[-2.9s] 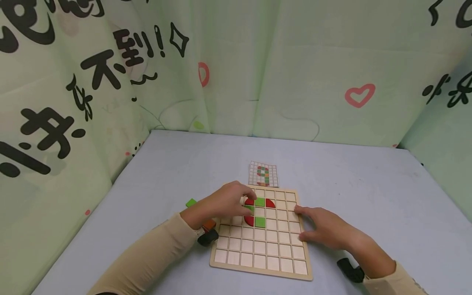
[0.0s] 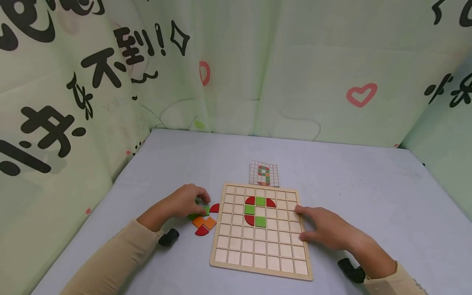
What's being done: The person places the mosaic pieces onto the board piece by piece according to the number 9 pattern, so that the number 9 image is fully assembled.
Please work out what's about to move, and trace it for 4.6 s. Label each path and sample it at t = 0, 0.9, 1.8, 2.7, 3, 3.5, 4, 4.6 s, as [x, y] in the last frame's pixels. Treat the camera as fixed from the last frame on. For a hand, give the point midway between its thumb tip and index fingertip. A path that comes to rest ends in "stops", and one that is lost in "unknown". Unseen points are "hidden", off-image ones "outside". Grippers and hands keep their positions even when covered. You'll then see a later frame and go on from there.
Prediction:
green square mosaic tile: [205, 211] [206, 210] [205, 208] [221, 203] [229, 203] [239, 207] [248, 208] [257, 212]
left hand: [216, 207] [215, 209] [214, 208] [230, 204] [238, 203] [249, 206] [257, 208] [266, 211]

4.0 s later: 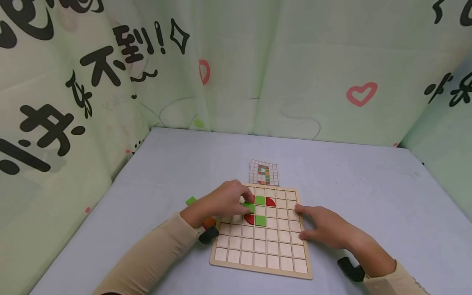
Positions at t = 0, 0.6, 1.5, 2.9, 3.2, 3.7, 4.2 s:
green square mosaic tile: [248, 207] [257, 211] [271, 211] stops
left hand: [257, 207] [266, 210] [278, 210] stops

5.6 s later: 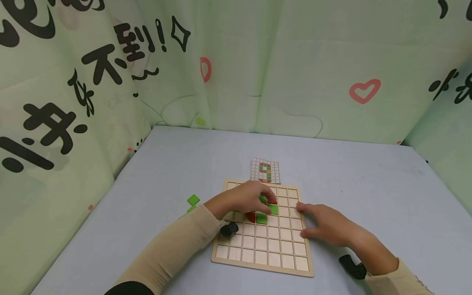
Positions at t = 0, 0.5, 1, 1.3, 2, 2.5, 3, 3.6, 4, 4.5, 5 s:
left hand: [279, 207] [267, 201] [250, 195] [240, 196] [222, 198] [210, 199] [206, 197] stops

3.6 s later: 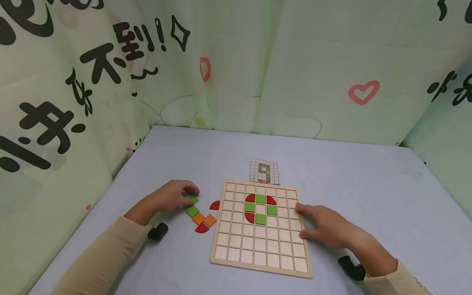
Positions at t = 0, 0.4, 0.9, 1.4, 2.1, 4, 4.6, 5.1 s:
green square mosaic tile: [193, 199] [192, 200] [193, 199] [194, 199] [207, 199] [250, 203] [259, 205] [265, 209]
left hand: [204, 198] [202, 198] [202, 197] [203, 198] [215, 196] [259, 202] [267, 205] [273, 208]

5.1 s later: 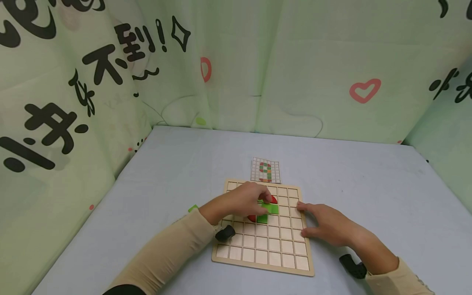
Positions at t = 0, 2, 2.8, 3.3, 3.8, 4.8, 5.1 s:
green square mosaic tile: [266, 207] [275, 219] stops
left hand: [274, 207] [281, 217] [280, 218] [278, 213] [268, 204] [233, 196] [222, 196]

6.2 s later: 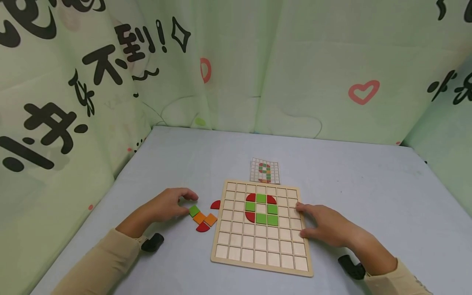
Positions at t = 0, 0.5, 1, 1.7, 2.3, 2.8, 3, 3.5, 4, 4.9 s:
green square mosaic tile: [194, 211] [194, 211] [195, 211] [197, 205] [211, 203] [225, 205] [230, 208] [243, 213] [255, 215] [270, 228]
left hand: [201, 204] [201, 206] [200, 207] [202, 205] [216, 203] [231, 205] [235, 206] [248, 211] [260, 214] [275, 225]

